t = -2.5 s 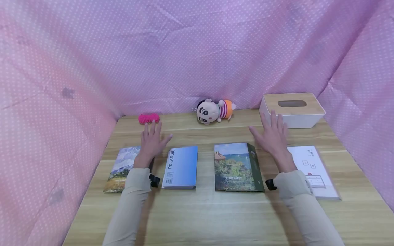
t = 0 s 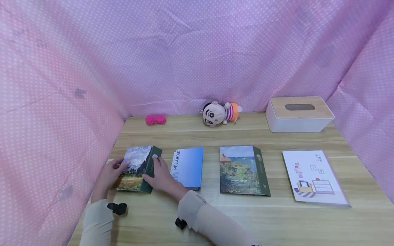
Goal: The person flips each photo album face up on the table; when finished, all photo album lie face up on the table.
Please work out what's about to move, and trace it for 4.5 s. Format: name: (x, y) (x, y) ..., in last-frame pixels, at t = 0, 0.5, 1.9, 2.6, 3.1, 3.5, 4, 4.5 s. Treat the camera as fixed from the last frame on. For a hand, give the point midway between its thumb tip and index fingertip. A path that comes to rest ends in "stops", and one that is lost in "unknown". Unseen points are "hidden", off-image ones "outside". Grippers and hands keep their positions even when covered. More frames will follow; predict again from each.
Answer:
wheat field painting photo album: (137, 169) (138, 169) (144, 163) (140, 161) (136, 161) (132, 161) (129, 161) (128, 164)
left hand: (122, 161) (124, 161) (136, 158) (133, 151) (125, 150) (120, 150) (118, 151) (112, 155)
right hand: (145, 166) (144, 169) (153, 154) (145, 149) (140, 153) (134, 159) (130, 162) (132, 168)

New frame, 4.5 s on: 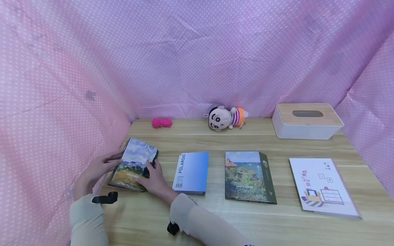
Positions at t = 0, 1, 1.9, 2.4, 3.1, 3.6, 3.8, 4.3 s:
left hand: (119, 156) (117, 165) (113, 165) (112, 162) (123, 149) (160, 154) (173, 160) (179, 165)
right hand: (137, 169) (137, 174) (136, 176) (140, 171) (164, 156) (192, 151) (199, 153) (203, 163)

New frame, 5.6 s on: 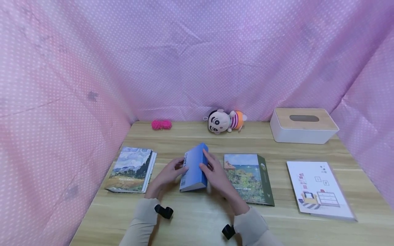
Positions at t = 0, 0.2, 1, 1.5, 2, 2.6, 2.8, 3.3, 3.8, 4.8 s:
blue Polaroid photo album: (195, 168) (196, 167) (194, 163) (184, 164) (177, 166) (175, 169) stops
left hand: (185, 163) (188, 162) (187, 150) (178, 151) (169, 155) (162, 161) (162, 161) (161, 163) (161, 163) (190, 158)
right hand: (200, 156) (200, 155) (198, 153) (189, 155) (180, 166) (180, 170) (180, 170) (179, 171) (180, 169) (229, 157)

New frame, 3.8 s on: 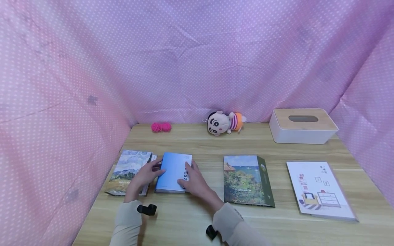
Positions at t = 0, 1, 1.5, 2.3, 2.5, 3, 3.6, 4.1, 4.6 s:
green seaside painting photo album: (247, 180) (247, 180) (247, 180) (248, 180) (249, 179) (249, 176) (249, 174) (248, 171) (243, 169)
left hand: (161, 165) (189, 160) (214, 174) (229, 178) (231, 178) (233, 179) (236, 174) (238, 169) (236, 160)
right hand: (180, 171) (228, 159) (257, 169) (261, 174) (262, 173) (260, 167) (260, 164) (260, 160) (250, 159)

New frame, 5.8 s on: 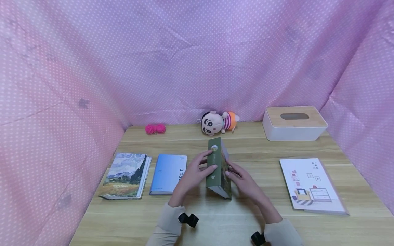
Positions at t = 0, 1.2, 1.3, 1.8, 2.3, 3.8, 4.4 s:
left hand: (214, 158) (202, 167) (202, 166) (198, 167) (198, 166) (246, 164) (276, 175)
right hand: (225, 167) (223, 173) (223, 173) (221, 174) (222, 174) (284, 168) (320, 173)

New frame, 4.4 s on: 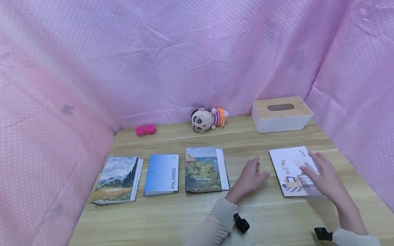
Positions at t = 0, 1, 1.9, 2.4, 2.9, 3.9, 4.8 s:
white cartoon room photo album: (298, 172) (298, 172) (297, 168) (294, 165) (285, 164) (264, 167) (263, 165)
left hand: (265, 165) (282, 177) (282, 174) (281, 166) (276, 153) (256, 154) (248, 158)
right hand: (307, 160) (316, 165) (313, 159) (311, 154) (293, 153) (271, 162) (268, 161)

